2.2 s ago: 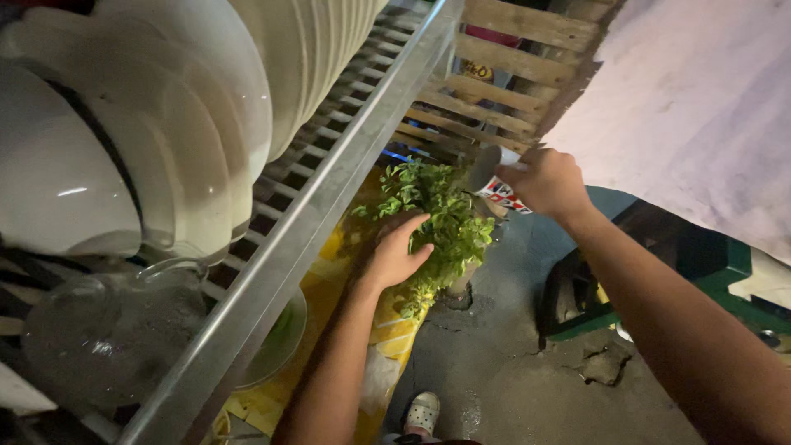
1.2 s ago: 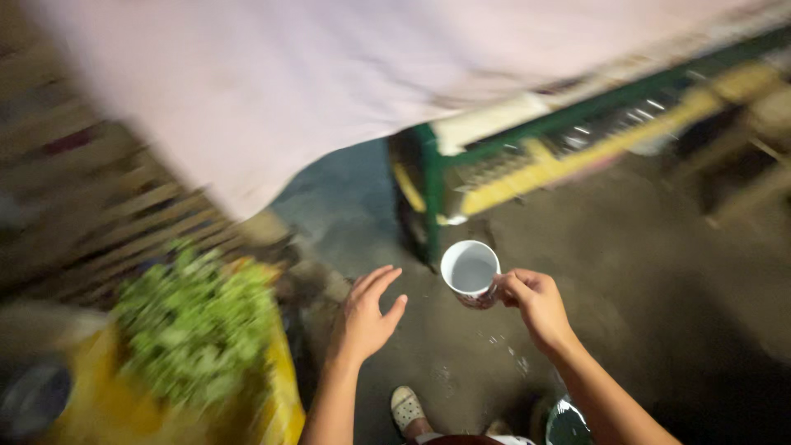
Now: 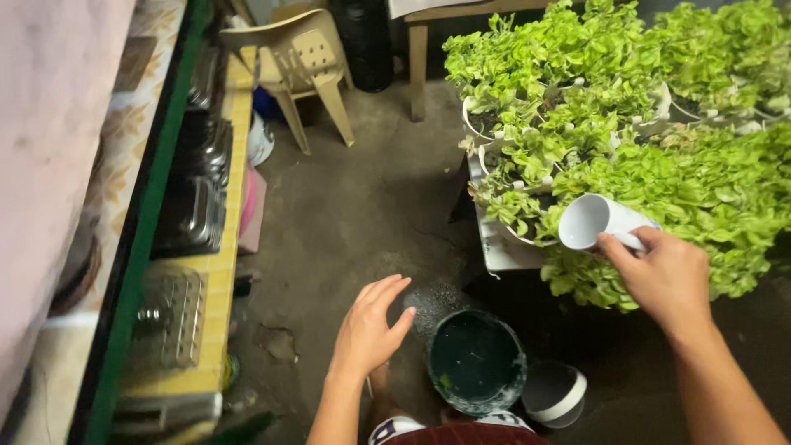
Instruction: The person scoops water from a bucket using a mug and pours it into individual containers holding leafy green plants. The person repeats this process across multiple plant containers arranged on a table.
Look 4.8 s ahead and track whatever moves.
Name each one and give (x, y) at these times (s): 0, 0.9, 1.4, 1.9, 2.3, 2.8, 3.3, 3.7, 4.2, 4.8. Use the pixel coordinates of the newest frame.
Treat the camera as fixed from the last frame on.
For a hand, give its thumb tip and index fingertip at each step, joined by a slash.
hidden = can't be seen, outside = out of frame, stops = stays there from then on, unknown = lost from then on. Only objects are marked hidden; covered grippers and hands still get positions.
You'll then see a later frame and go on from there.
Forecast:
white mug with red pattern: (602, 225) (622, 207) (592, 201) (642, 188) (573, 341) (472, 425) (436, 408) (438, 410) (433, 397) outside
left hand: (412, 310)/(405, 280) (381, 247)/(391, 223) (405, 247)/(414, 221) (430, 235)/(440, 209) (452, 255)/(469, 236) (435, 338)/(454, 338) (416, 366)/(429, 366) (410, 360)/(423, 361) (399, 357)/(414, 356) (429, 336)/(453, 328)
right hand: (601, 240)/(627, 242) (602, 209)/(633, 228) (567, 211)/(592, 223) (608, 202)/(634, 213) (597, 348)/(584, 359) (475, 436)/outside (432, 405)/(429, 418) (426, 400)/(426, 409) (430, 407)/(420, 414) outside

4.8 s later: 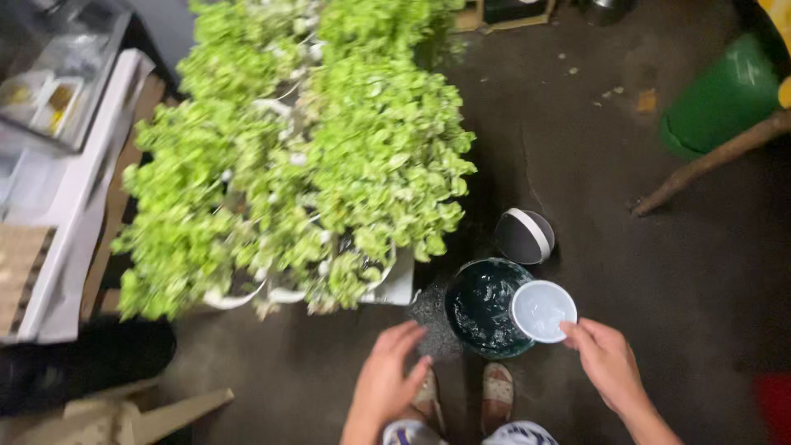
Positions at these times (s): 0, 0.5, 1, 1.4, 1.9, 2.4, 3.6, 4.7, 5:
white mug with red pattern: (543, 311) (417, 281) (283, 253) (281, 242) (291, 287) (328, 239) (312, 258) (312, 248) (307, 260)
left hand: (427, 361)/(422, 330) (277, 344)/(267, 311) (227, 334)/(224, 299) (216, 334)/(214, 298) (203, 335)/(204, 297) (203, 337)/(205, 300) (197, 336)/(198, 300) stops
right hand: (567, 327)/(561, 336) (441, 279)/(455, 300) (286, 237)/(318, 270) (276, 222)/(311, 253) (284, 270)/(324, 298) (320, 219)/(355, 236) (297, 248)/(341, 251) (294, 230)/(342, 239) (289, 245)/(335, 258)

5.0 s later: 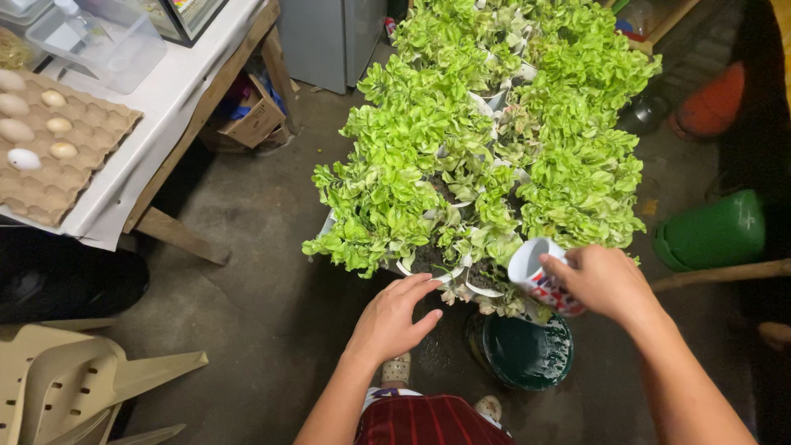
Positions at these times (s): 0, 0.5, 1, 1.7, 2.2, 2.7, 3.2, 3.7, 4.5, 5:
white mug with red pattern: (545, 276) (536, 259) (538, 244) (536, 275) (620, 369) (546, 383) (520, 363) (502, 370) (625, 396) (593, 333)
left hand: (437, 314)/(436, 283) (437, 315)/(436, 284) (439, 316)/(437, 284) (447, 330)/(448, 300) (514, 384)/(511, 359) (535, 394)/(534, 382) (493, 400)/(493, 388) (490, 396)/(489, 383) (564, 398)/(561, 377) (468, 355)/(460, 326)
right hand: (544, 260)/(566, 280) (530, 254)/(559, 273) (525, 241)/(558, 262) (534, 271)/(560, 286) (638, 370)/(642, 379) (548, 387)/(554, 396) (516, 374)/(517, 377) (507, 375)/(506, 384) (647, 413)/(634, 417) (633, 347)/(619, 351)

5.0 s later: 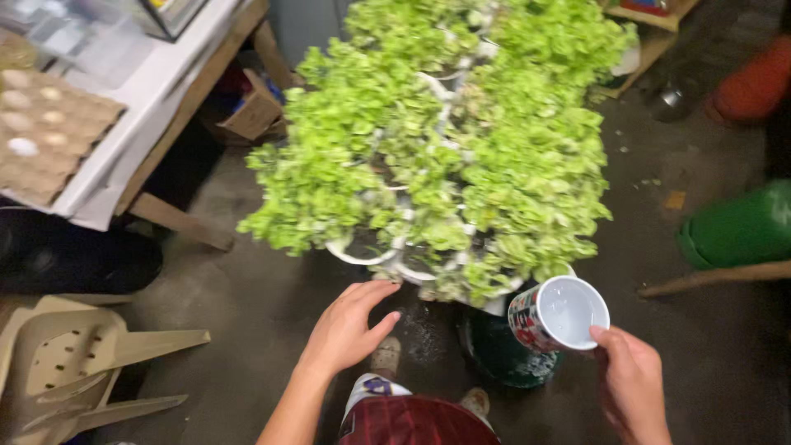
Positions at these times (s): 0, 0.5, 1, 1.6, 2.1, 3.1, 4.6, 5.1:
white mug with red pattern: (557, 315) (435, 236) (404, 226) (362, 223) (348, 240) (376, 250) (351, 236) (366, 206)
left hand: (395, 315)/(394, 285) (325, 302)/(325, 273) (322, 300)/(320, 268) (286, 283)/(296, 254) (283, 288)/(302, 259) stops
right hand: (598, 334)/(584, 337) (466, 236)/(455, 245) (424, 216)/(428, 243) (375, 211)/(385, 241) (359, 228)/(372, 259) (384, 233)/(404, 271) (348, 218)/(376, 252) (358, 193)/(391, 220)

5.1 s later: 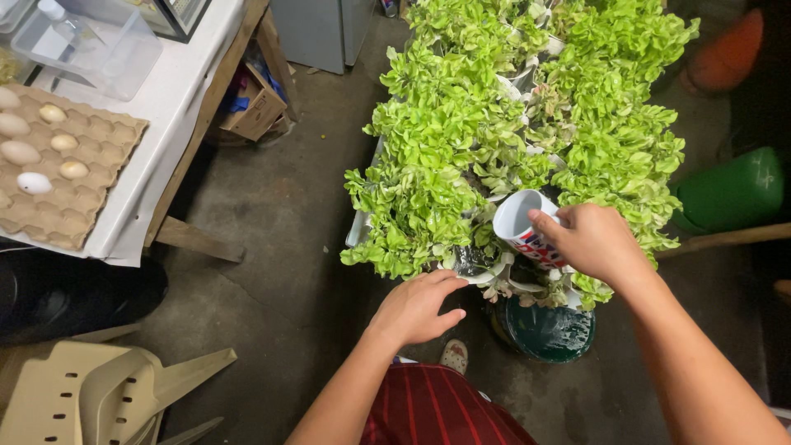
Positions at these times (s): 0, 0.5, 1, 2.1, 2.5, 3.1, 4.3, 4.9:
white mug with red pattern: (531, 227) (527, 248) (522, 232) (536, 235) (536, 229) (499, 206) (576, 236) (653, 359)
left hand: (461, 316)/(464, 283) (460, 317)/(465, 283) (462, 317)/(466, 284) (463, 318)/(467, 282) (463, 318)/(467, 280) (431, 262)/(429, 229) (444, 250)/(447, 217) (625, 378)/(632, 362)
right hand: (532, 217)/(553, 237) (535, 233)/(554, 265) (523, 224)/(545, 238) (535, 221)/(560, 242) (533, 224)/(561, 246) (484, 217)/(521, 226) (592, 244)/(610, 262) (670, 378)/(662, 391)

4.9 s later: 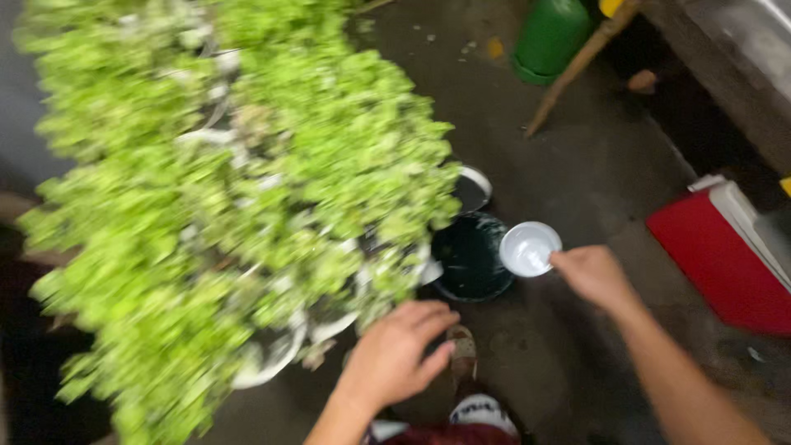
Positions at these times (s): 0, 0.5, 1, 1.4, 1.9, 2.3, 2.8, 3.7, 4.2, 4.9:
white mug with red pattern: (530, 250) (522, 265) (502, 266) (491, 268) (499, 264) (556, 246) (569, 154) (95, 193) (54, 191) (78, 188)
left hand: (449, 349)/(452, 320) (497, 303)/(497, 280) (480, 299)/(477, 282) (475, 297)/(472, 281) (482, 303)/(478, 288) (517, 308)/(512, 285) (412, 340)/(392, 304) (103, 299)/(90, 258) (97, 303)/(93, 264) (93, 306)/(89, 266)
right hand: (552, 258)/(559, 271) (523, 267)/(526, 276) (496, 270)/(500, 276) (486, 271)/(492, 280) (505, 268)/(501, 282) (576, 255)/(570, 265) (613, 158)/(615, 173) (104, 163)/(159, 201) (45, 157)/(108, 196) (62, 164)/(130, 181)

